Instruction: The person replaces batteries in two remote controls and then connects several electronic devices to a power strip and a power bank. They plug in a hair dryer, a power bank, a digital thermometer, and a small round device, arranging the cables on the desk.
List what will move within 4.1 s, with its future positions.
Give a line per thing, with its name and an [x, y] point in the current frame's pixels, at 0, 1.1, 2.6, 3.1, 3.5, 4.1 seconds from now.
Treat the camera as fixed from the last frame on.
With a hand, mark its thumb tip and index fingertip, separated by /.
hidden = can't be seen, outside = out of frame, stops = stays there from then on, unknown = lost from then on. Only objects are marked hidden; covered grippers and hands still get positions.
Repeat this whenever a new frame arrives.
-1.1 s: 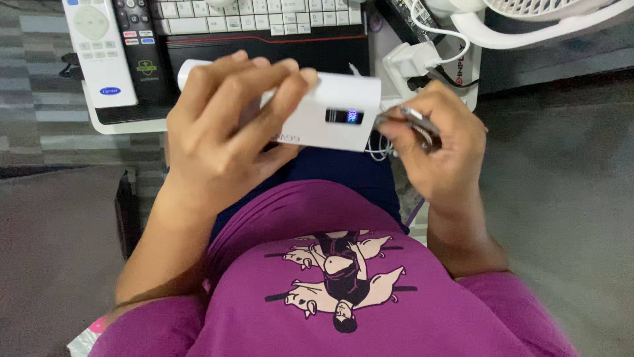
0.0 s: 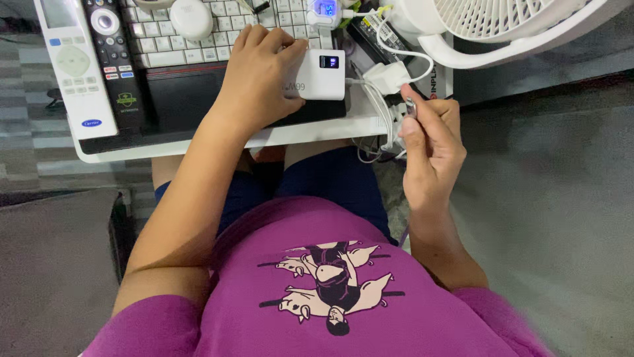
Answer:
round white earbud case: [191, 17] [203, 23] [344, 137] [345, 119] [355, 112] [345, 109]
white charging cable with silver plugs: [386, 127] [386, 128] [369, 131] [367, 128] [379, 114] [369, 127]
left hand: [298, 101]/[305, 43] [221, 38]/[192, 18] [339, 155]/[354, 121] [341, 134]/[353, 102] [350, 127]/[362, 94] [342, 125]/[354, 93]
right hand: [406, 120]/[407, 91] [407, 119]/[409, 95] [377, 128]/[380, 99] [381, 125]/[388, 98] [361, 139]/[375, 110] [364, 146]/[369, 140]

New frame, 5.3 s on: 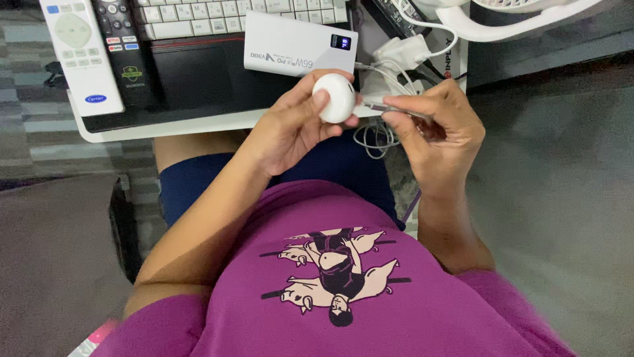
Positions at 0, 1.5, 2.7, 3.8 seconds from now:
round white earbud case: [334, 98] [344, 116] [333, 107] [326, 102]
left hand: [321, 90]/[345, 80] [337, 125]/[349, 115] [347, 156]/[333, 68] [335, 140]/[329, 75]
right hand: [385, 113]/[394, 99] [380, 132]/[392, 126] [372, 126]/[381, 126] [356, 121]/[371, 107]

